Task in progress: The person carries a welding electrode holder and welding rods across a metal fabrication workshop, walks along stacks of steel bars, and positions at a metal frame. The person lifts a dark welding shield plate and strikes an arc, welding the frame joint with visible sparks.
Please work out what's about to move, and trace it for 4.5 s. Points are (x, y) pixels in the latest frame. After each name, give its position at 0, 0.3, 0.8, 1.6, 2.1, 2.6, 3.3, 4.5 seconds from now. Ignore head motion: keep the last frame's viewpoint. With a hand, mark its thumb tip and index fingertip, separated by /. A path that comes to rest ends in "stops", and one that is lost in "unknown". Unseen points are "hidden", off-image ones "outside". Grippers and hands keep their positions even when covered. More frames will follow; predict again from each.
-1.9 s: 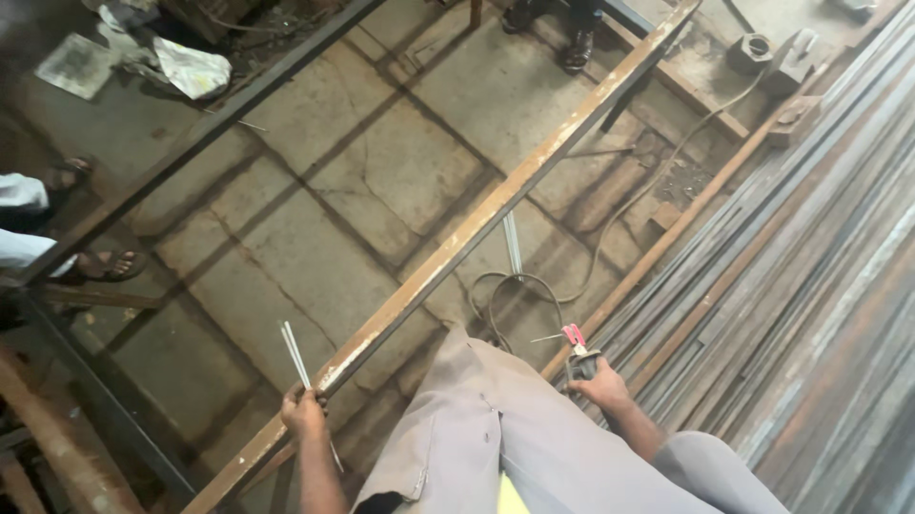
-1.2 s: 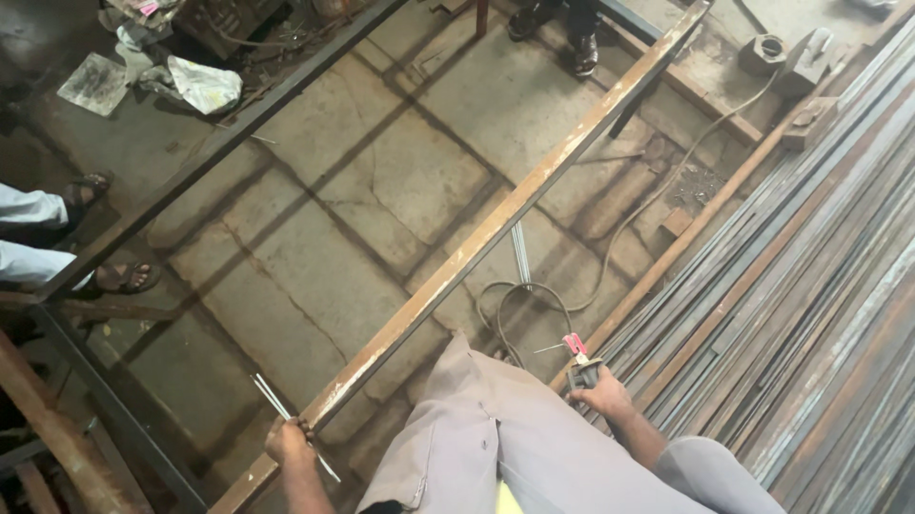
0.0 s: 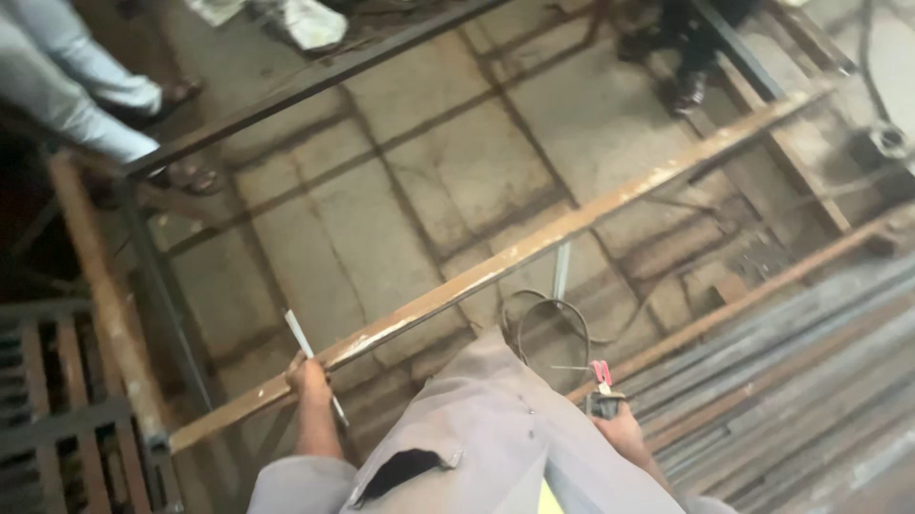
welding electrode holder with red tip: (605, 397) (605, 392) (600, 394) (612, 406) (639, 405) (635, 410) (628, 409) (749, 394)
bunch of welding rods: (313, 366) (317, 367) (343, 335) (368, 316) (362, 314) (355, 330) (351, 332) (346, 335)
left hand: (311, 354)/(302, 339) (314, 354)/(304, 337) (348, 327)/(338, 313) (375, 309)/(369, 305) (368, 302)/(362, 308) (353, 311)/(355, 314) stops
right hand: (581, 414)/(613, 398) (581, 408)/(615, 392) (581, 412)/(604, 394) (592, 424)/(624, 411) (616, 420)/(646, 413) (620, 425)/(650, 413) (612, 422)/(641, 413) (724, 386)/(744, 382)

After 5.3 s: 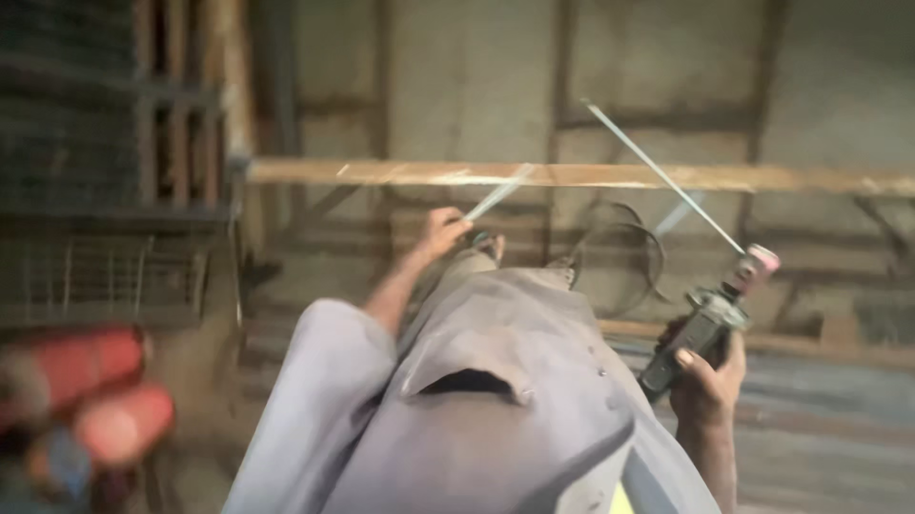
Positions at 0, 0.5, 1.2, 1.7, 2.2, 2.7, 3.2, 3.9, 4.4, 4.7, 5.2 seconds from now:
welding electrode holder with red tip: (708, 323) (604, 254) (639, 221) (511, 153) (453, 131) (422, 102) (377, 108) (361, 108) (376, 121) (381, 120) (380, 128)
bunch of welding rods: (469, 217) (383, 340) (377, 322) (251, 327) (238, 256) (210, 190) outside (47, 84) (116, 81) (118, 80) (79, 86)
dark welding shield plate: hidden hidden hidden hidden hidden (200, 197) (84, 97) (130, 80) (184, 79) stops
left hand: (477, 217)/(472, 219) (405, 321)/(390, 331) (379, 332)/(392, 309) (235, 394)/(260, 349) (226, 299)/(260, 258) (167, 209)/(152, 209) (25, 103)/(31, 109) (92, 83)/(91, 108) (149, 89)/(147, 94) stops
right hand: (682, 353)/(702, 308) (593, 288)/(601, 239) (621, 251)/(647, 207) (493, 184)/(517, 139) (440, 157)/(457, 122) (412, 124)/(426, 104) (371, 147)/(381, 105) (353, 140)/(367, 103) (367, 152)/(384, 115) (373, 153)/(389, 117) (373, 155)/(389, 124)

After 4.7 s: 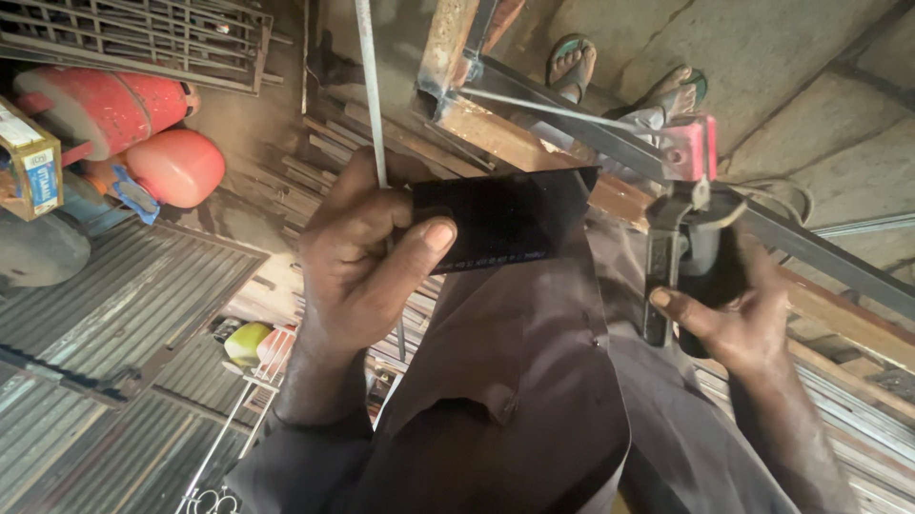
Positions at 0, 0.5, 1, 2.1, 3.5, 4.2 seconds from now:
welding electrode holder with red tip: (691, 228) (679, 233) (690, 236) (692, 236) (724, 280) (752, 298)
bunch of welding rods: (383, 178) (318, 177) (250, 175) hidden (407, 234) (482, 263)
dark welding shield plate: (500, 220) (496, 221) (367, 156) (513, 222) (514, 240) (590, 285)
left hand: (443, 228)/(429, 227) (438, 224)/(429, 227) (313, 188)/(314, 250) (454, 234)/(448, 230) (464, 264)/(446, 281) (530, 289)/(513, 294)
right hand: (660, 296)/(701, 215) (656, 293)/(689, 216) (658, 298)/(685, 226) (660, 298)/(687, 233) (691, 344)/(729, 257) (721, 357)/(757, 295)

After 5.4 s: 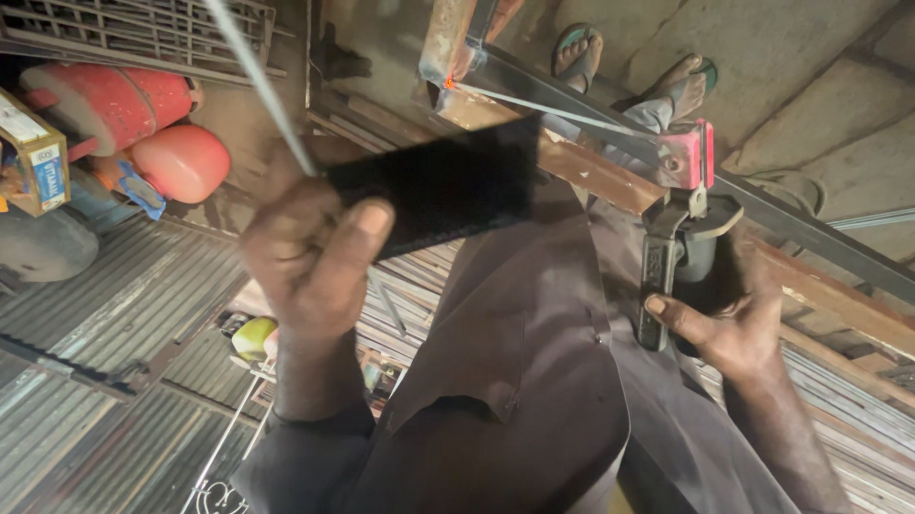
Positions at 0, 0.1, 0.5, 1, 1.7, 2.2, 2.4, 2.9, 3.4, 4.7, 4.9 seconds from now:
welding electrode holder with red tip: (688, 231) (688, 232) (688, 236) (726, 244) (712, 240) (707, 241) (710, 250) (738, 249) (816, 274) outside outside
bunch of welding rods: (312, 171) (341, 175) (365, 176) (242, 178) (353, 188) (418, 197) (414, 197) (409, 219) (442, 236) (691, 317) (734, 331)
dark welding shield plate: (436, 187) (462, 202) (488, 210) (383, 153) (463, 189) (528, 224) (522, 221) (509, 229) (526, 205) (853, 343) (825, 342)
left hand: (375, 209)/(359, 233) (399, 220)/(382, 236) (421, 226)/(424, 209) (323, 207)/(335, 197) (412, 219)/(404, 220) (475, 237)/(466, 232) (468, 236)/(449, 246) (463, 245)/(445, 260) (490, 241)/(473, 287) (783, 361)/(767, 370) (771, 358)/(738, 380)
right hand: (653, 304)/(688, 221) (654, 302)/(689, 222) (659, 307)/(703, 224) (685, 312)/(726, 227) (676, 307)/(713, 227) (676, 308)/(711, 235) (670, 317)/(720, 233) (709, 309)/(738, 231) (780, 339)/(816, 266) outside outside

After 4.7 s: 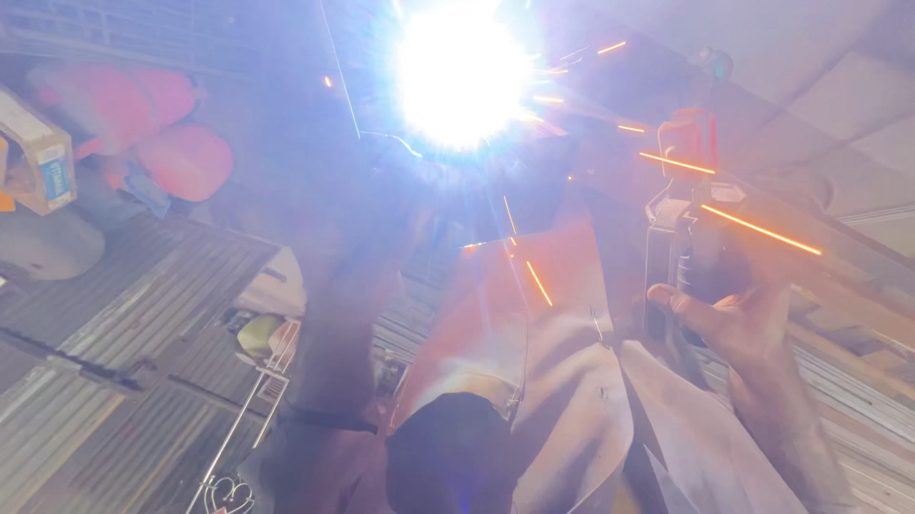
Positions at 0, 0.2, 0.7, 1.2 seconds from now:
welding electrode holder with red tip: (692, 223) (736, 236) (777, 243) (769, 239)
bunch of welding rods: (307, 162) (342, 173) (364, 188) (359, 175)
dark welding shield plate: (479, 193) (461, 195) (475, 152) (485, 161)
left hand: (407, 209)/(396, 219) (393, 204)/(374, 231) (427, 198)/(416, 250) (426, 198)/(416, 219)
right hand: (664, 294)/(697, 220) (689, 297)/(729, 222) (738, 309)/(767, 239) (736, 313)/(769, 240)

